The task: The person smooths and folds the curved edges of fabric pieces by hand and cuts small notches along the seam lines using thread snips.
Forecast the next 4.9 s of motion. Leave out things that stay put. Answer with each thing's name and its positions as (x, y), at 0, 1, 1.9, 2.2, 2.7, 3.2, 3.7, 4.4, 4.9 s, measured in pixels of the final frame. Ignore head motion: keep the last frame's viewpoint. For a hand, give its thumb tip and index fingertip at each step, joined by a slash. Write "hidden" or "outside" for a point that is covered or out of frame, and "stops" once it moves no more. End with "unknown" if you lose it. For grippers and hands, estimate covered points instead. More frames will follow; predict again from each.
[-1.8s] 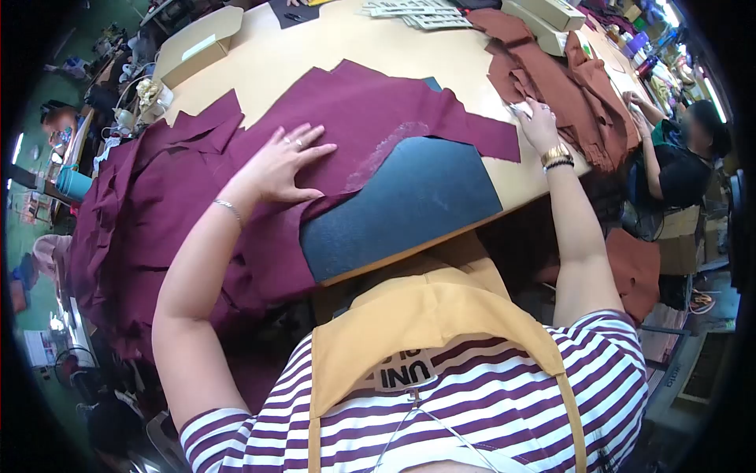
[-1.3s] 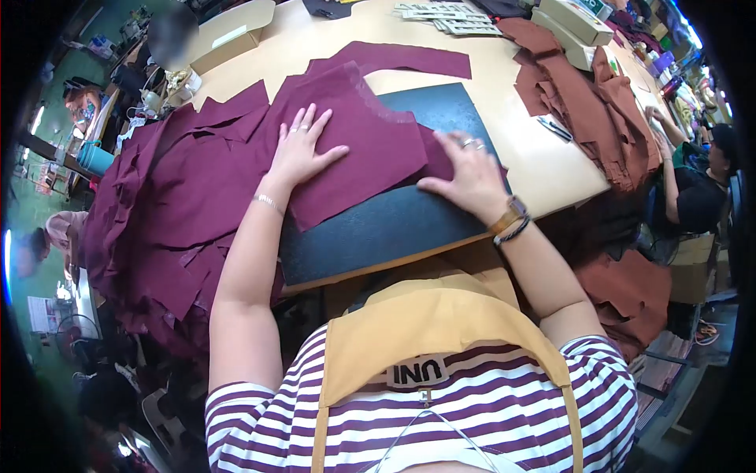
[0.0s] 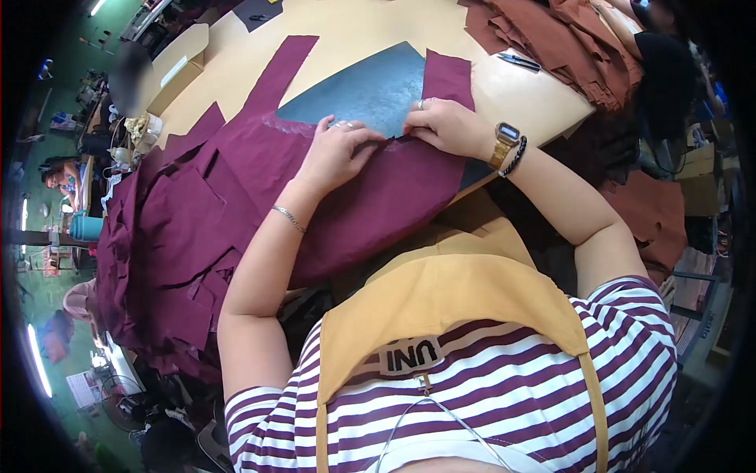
maroon fabric piece with curved cutout: (360, 195) (353, 197) (349, 199) (353, 186) (416, 153) (417, 166) (413, 169) (404, 192) (400, 200)
left hand: (372, 147)/(380, 142) (331, 146)/(345, 142) (316, 136)/(308, 121) (303, 183)/(287, 158) (370, 233)/(338, 180) (358, 158)/(356, 146) (352, 166)/(353, 154) (350, 173)/(348, 163) (340, 188)/(336, 181)
right hand: (417, 135)/(409, 134) (406, 155)/(387, 143) (435, 163)/(422, 147) (443, 122)/(435, 122) (401, 100)/(391, 83) (394, 107)/(377, 98) (393, 118)/(368, 111) (379, 154)/(357, 149) (378, 159)/(353, 158)

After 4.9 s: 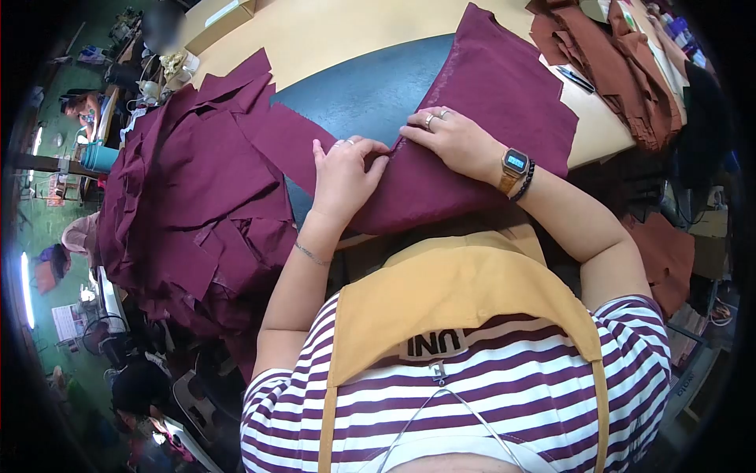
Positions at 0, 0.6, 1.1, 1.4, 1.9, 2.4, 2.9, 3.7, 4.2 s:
maroon fabric piece with curved cutout: (443, 183) (440, 188) (437, 190) (435, 190) (425, 182) (434, 136) (174, 376) (260, 351) (244, 356)
left hand: (385, 158)/(381, 151) (369, 162)/(366, 155) (355, 160)/(358, 158) (351, 159)/(354, 157) (346, 168)/(344, 147) (365, 207)/(361, 192) (165, 445)/(163, 438) (271, 322)/(261, 333) (146, 254)/(137, 251)
right hand: (429, 138)/(404, 131) (418, 153)/(395, 142) (420, 151)/(387, 145) (415, 151)/(378, 148) (428, 146)/(405, 139) (396, 182)/(380, 147) (412, 122)/(403, 103) (412, 126)/(405, 111) (414, 127)/(408, 111)

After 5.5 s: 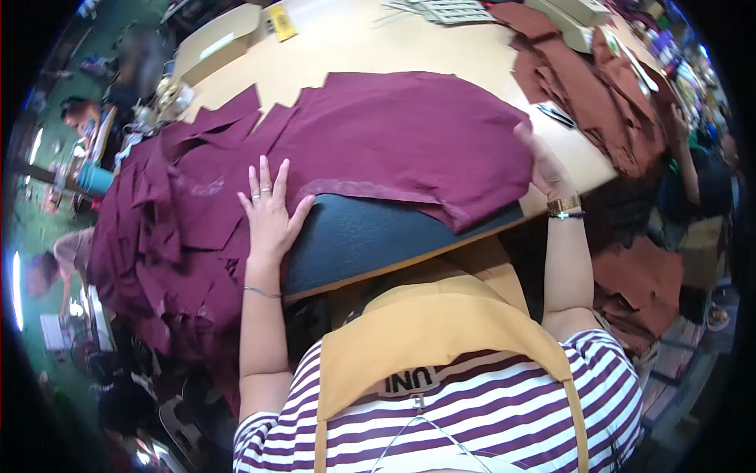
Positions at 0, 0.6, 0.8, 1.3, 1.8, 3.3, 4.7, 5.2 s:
maroon fabric piece with curved cutout: (396, 142) (389, 132) (389, 132) (376, 114) (356, 123) (346, 124) (355, 123) (355, 125)
black thread snips: (555, 115) hidden hidden hidden (540, 107) (372, 187) stops
left hand: (312, 197)/(285, 161) (354, 196)/(323, 165) (333, 173)/(314, 137) (315, 153)/(294, 125) (288, 220)/(265, 214) (325, 187)/(323, 171) stops
right hand: (517, 127)/(499, 124) (484, 75)/(477, 74) (491, 118)/(484, 92) (531, 97)/(532, 91) (539, 101)/(537, 99) (367, 170)/(361, 196) stops

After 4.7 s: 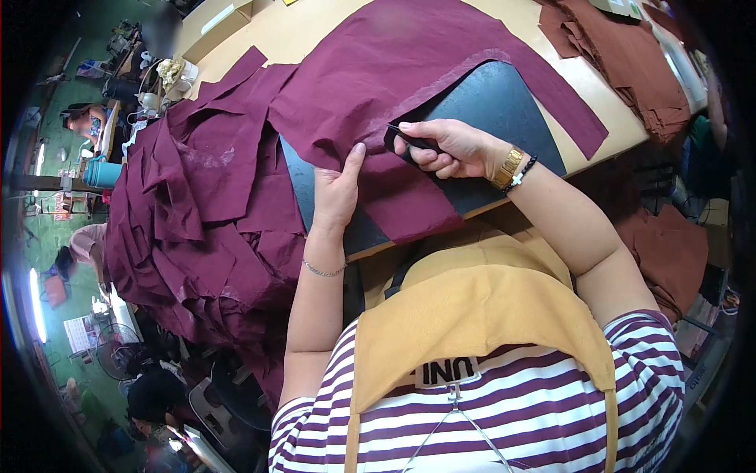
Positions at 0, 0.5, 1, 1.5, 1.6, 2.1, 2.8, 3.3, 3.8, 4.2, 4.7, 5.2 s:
maroon fabric piece with curved cutout: (384, 71) (386, 71) (382, 71) (391, 65) (391, 65) (384, 54) (393, 49) (387, 52) (384, 53) (384, 57) (382, 63) (372, 97)
black thread snips: (412, 140) (411, 140) (413, 139) (510, 101) (502, 100) (491, 96) (490, 91) (489, 93) (489, 96) (486, 96) (563, 65) (589, 78)
left hand: (360, 145)/(353, 126) (358, 145)/(351, 124) (358, 147)/(350, 126) (347, 109)/(340, 91) (423, 109)/(418, 91) (423, 94)/(423, 86) (423, 97)/(424, 90) (425, 97)/(425, 91) (425, 98)/(425, 91) (425, 97)/(425, 92) (401, 131)/(396, 90) (383, 59)/(331, 38)
right hand: (404, 123)/(400, 150) (404, 124)/(402, 151) (407, 123)/(404, 149) (509, 86)/(492, 98) (501, 86)/(484, 99) (489, 81)/(472, 94) (487, 80)/(471, 90) (487, 81)/(472, 92) (487, 84)/(473, 95) (483, 84)/(470, 96) (558, 68)/(555, 72) (464, 139)/(474, 88)

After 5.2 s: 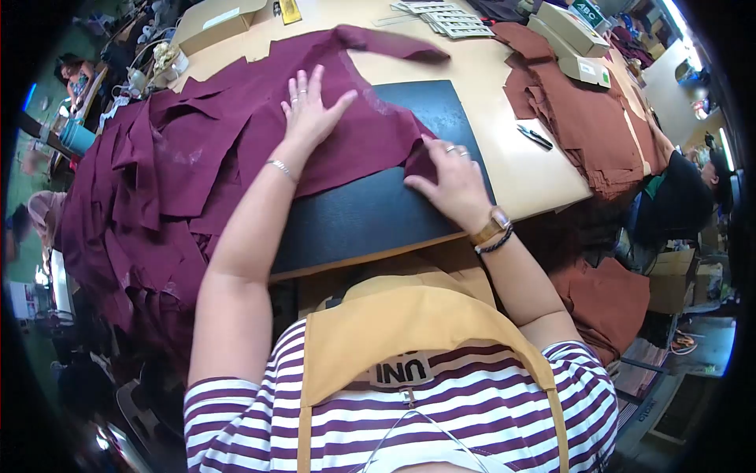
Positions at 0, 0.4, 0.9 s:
maroon fabric piece with curved cutout: (337, 130) (353, 230) (367, 199)
left hand: (354, 97)/(315, 67) (361, 222)/(331, 167) (422, 175)/(409, 148)
right hand: (410, 181)/(428, 137) (475, 156)/(475, 139) (449, 141)/(432, 123)

